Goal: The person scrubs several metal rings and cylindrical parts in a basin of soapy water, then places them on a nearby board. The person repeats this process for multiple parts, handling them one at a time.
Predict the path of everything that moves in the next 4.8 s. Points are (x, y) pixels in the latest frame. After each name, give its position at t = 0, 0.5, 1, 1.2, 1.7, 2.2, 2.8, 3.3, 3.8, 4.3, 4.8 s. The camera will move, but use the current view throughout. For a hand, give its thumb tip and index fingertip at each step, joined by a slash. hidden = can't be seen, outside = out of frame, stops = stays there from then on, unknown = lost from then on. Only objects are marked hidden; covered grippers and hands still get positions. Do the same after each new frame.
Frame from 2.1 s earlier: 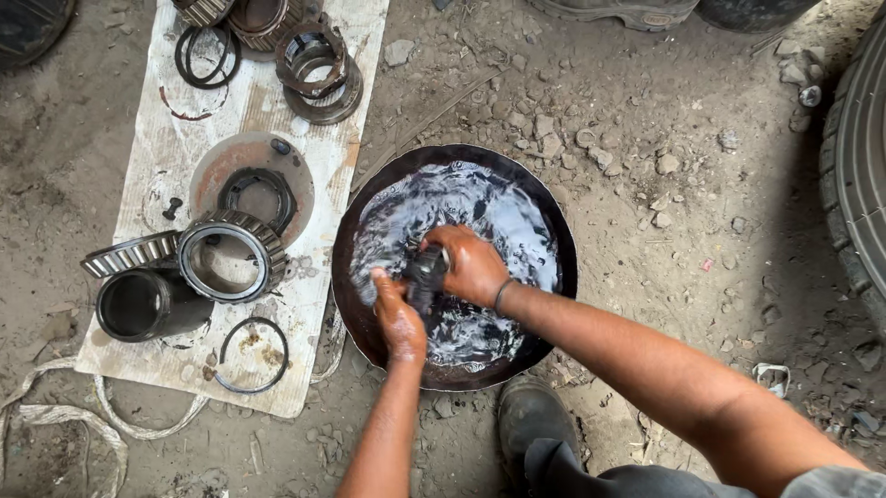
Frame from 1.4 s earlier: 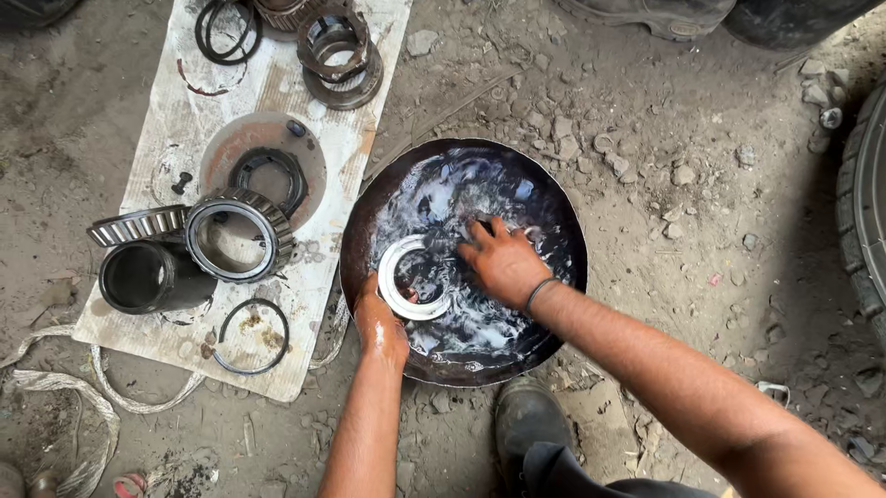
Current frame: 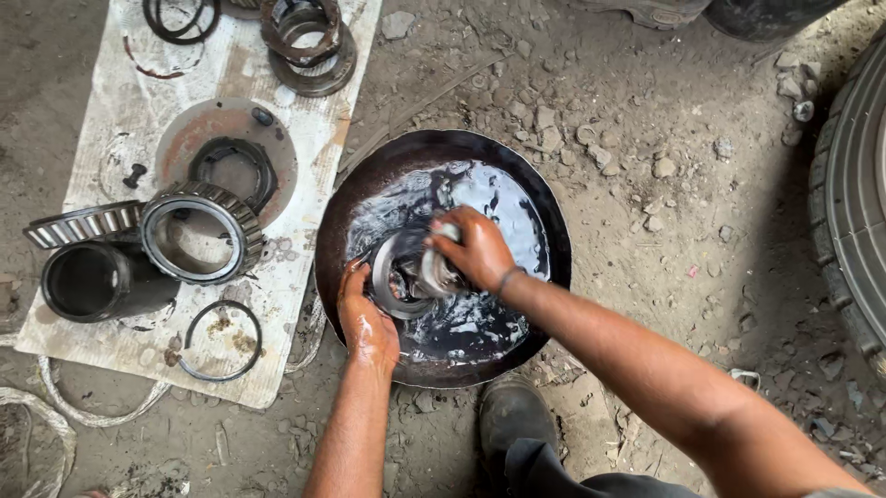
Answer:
shiny steel ring: (410, 274) (410, 272) (401, 280) (397, 278) (396, 275) (404, 277) (418, 282) (430, 286) (425, 294) (427, 279) (417, 292)
small wet grey rag: (442, 259) (411, 276) (494, 204) (466, 233) (439, 283) (441, 240) (414, 300) (474, 251) (446, 271) (442, 335) (489, 206)
left hand: (362, 271)/(366, 256) (374, 272)/(382, 256) (386, 267)/(395, 261) (381, 264)/(394, 257) (363, 256)/(377, 254) (373, 255)/(389, 270) (390, 278)/(400, 277) (362, 253)/(409, 267) (371, 263)/(413, 284) (379, 269)/(409, 281) (373, 264)/(405, 280)
right hand: (431, 241)/(439, 224) (430, 281)/(427, 278) (461, 248)/(471, 204) (468, 266)/(454, 240) (432, 274)/(421, 246) (437, 219)/(434, 210) (429, 294)/(399, 259) (451, 274)/(453, 239) (440, 281)/(436, 238) (443, 292)/(438, 306) (478, 278)/(460, 218)

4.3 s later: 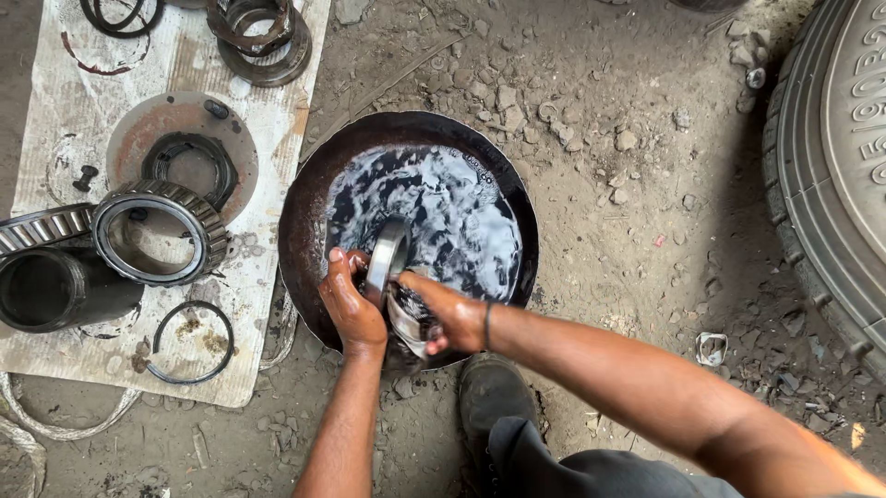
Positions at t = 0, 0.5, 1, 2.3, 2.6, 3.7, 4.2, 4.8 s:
shiny steel ring: (386, 263) (377, 277) (374, 271) (390, 266) (389, 246) (411, 311) (381, 267) (375, 262)
small wet grey rag: (407, 320) (446, 187) (403, 239) (425, 264) (403, 309) (437, 220) (466, 208) (412, 227)
left hand: (334, 254)/(368, 266) (330, 251)/(364, 266) (324, 259)/(352, 249) (379, 280)/(370, 243) (394, 268)/(385, 233) (372, 266)/(382, 270) (332, 269)/(328, 258) (326, 266)/(337, 253)
right hand: (405, 277)/(402, 291) (440, 260)/(417, 200) (392, 248)/(392, 222) (420, 262)/(436, 250) (407, 276)/(393, 296) (438, 258)/(419, 241) (459, 248)/(430, 226) (399, 207)/(407, 193)

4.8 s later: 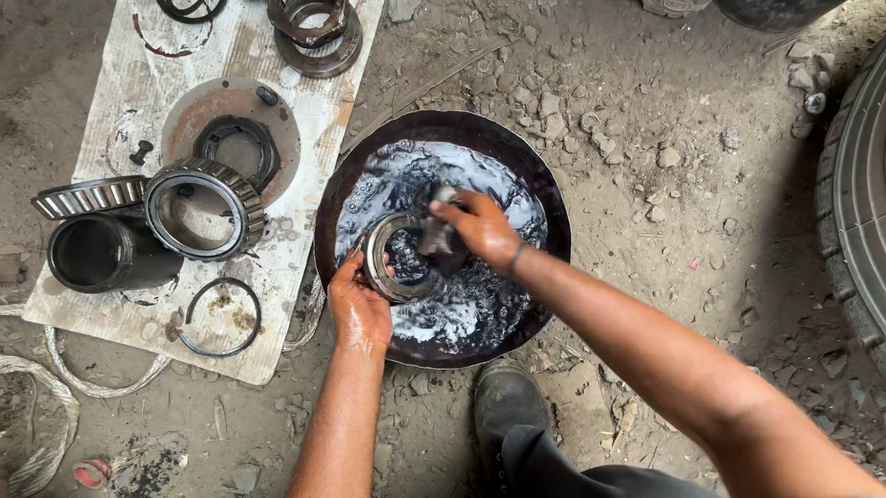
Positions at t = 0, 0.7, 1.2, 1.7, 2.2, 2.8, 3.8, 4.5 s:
small wet grey rag: (442, 225) (449, 233) (376, 257) (374, 223) (439, 234) (408, 316) (448, 234) (403, 234)
left hand: (356, 256)/(368, 245) (354, 254)/(362, 247) (352, 256)/(372, 249) (355, 261)/(364, 249) (352, 256)/(367, 245) (370, 264)/(378, 245) (379, 267)/(361, 256) (338, 272)/(365, 265)
right hand: (431, 205)/(440, 193) (463, 256)/(447, 231) (392, 314)/(374, 303) (387, 249)/(384, 229) (437, 243)/(445, 224) (399, 297)/(403, 301) (449, 257)/(442, 230) (405, 238)/(396, 218)

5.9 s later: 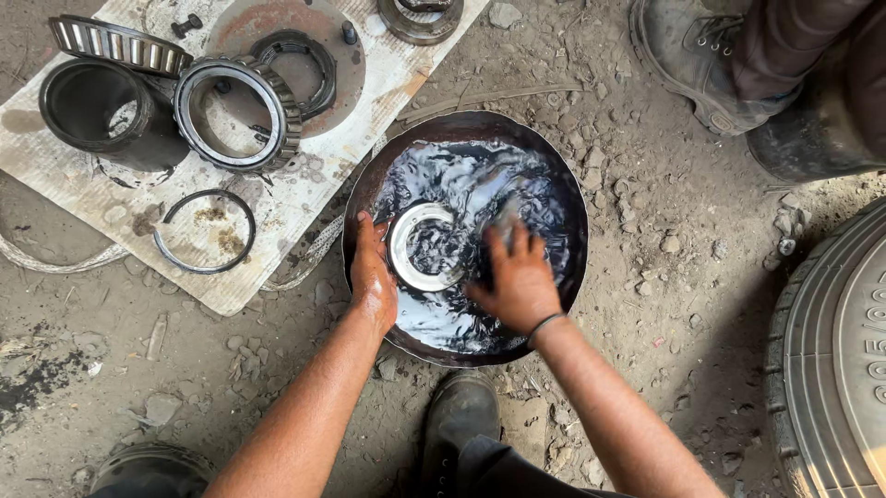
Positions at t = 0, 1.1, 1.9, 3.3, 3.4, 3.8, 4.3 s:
small wet grey rag: (505, 221) (394, 241) (417, 214) (498, 231) (502, 225) (477, 212) (430, 260)
left hand: (359, 218)/(393, 220) (354, 219)/(376, 222) (362, 224)/(387, 223) (378, 225)/(394, 219) (379, 225)/(387, 224) (370, 223)/(384, 222) (352, 217)/(374, 225)
right hand: (478, 287)/(494, 227) (412, 243)/(397, 225) (418, 227)/(419, 212) (489, 250)/(503, 215) (486, 276)/(495, 224) (469, 215)/(489, 197) (460, 291)/(426, 283)

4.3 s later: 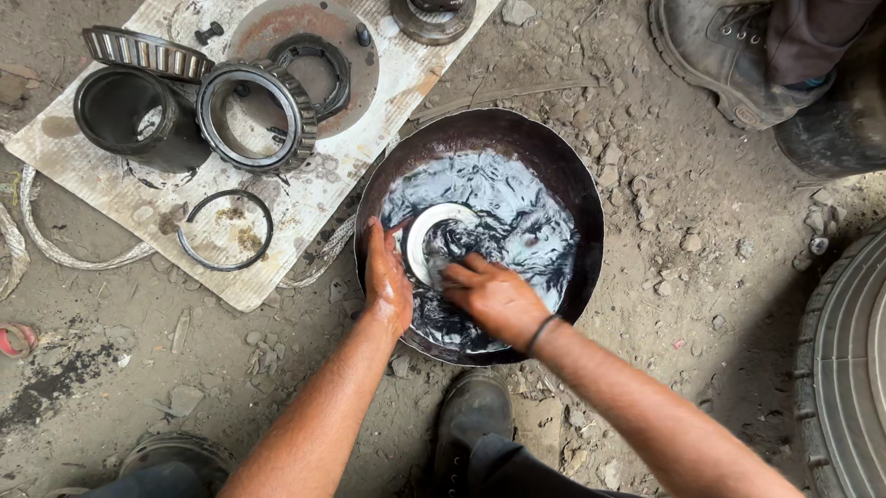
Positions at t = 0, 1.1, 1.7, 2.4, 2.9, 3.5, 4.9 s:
shiny steel ring: (444, 245) (440, 245) (438, 241) (438, 240) (438, 240) (414, 238) (446, 256)
small wet grey rag: (446, 266) (467, 214) (462, 265) (472, 245) (479, 232) (458, 287) (510, 212)
left hand: (371, 224)/(392, 232) (384, 228)/(400, 227) (367, 218)/(397, 215) (375, 220)/(387, 225) (375, 220)/(402, 214) (409, 215)/(413, 213) (465, 237)/(443, 241)
right hand: (475, 296)/(442, 288) (471, 220)/(468, 197) (476, 293)/(456, 273) (418, 254)/(400, 245) (479, 234)/(485, 218) (463, 270)/(461, 258) (491, 253)/(499, 210)

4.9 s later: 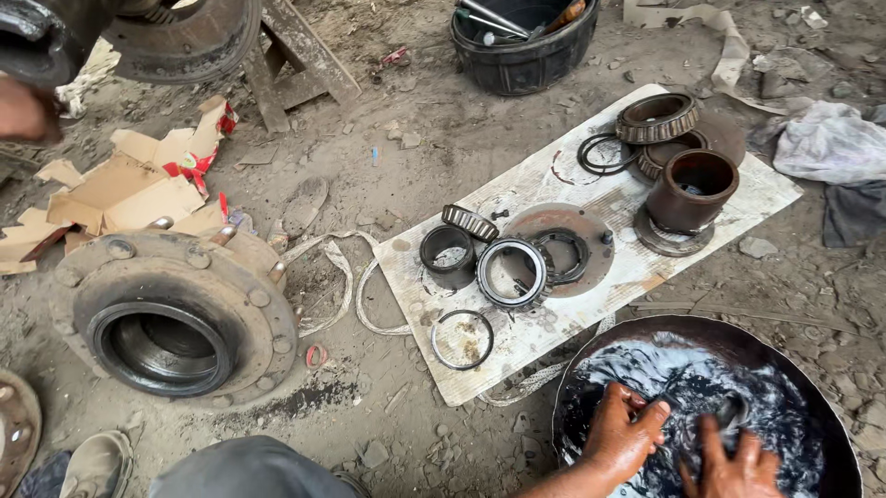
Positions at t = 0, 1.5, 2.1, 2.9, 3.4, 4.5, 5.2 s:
shiny steel ring: (641, 416) (692, 388) (657, 405) (683, 429) (682, 403) (674, 403) (656, 392)
small wet grey rag: (725, 419) (682, 420) (679, 407) (680, 422) (680, 432) (696, 427) (696, 405)
left hand: (664, 404)/(640, 402) (665, 411)/(667, 418) (645, 388)/(636, 412) (672, 402)/(659, 428) (665, 374)/(657, 393) (648, 366)/(659, 411) (647, 376)/(653, 398)
right hand: (695, 458)/(712, 413) (704, 420)/(706, 371) (682, 421)/(687, 359) (691, 447)/(691, 394) (683, 396)/(674, 387) (677, 399)/(677, 387) (685, 425)/(743, 388)

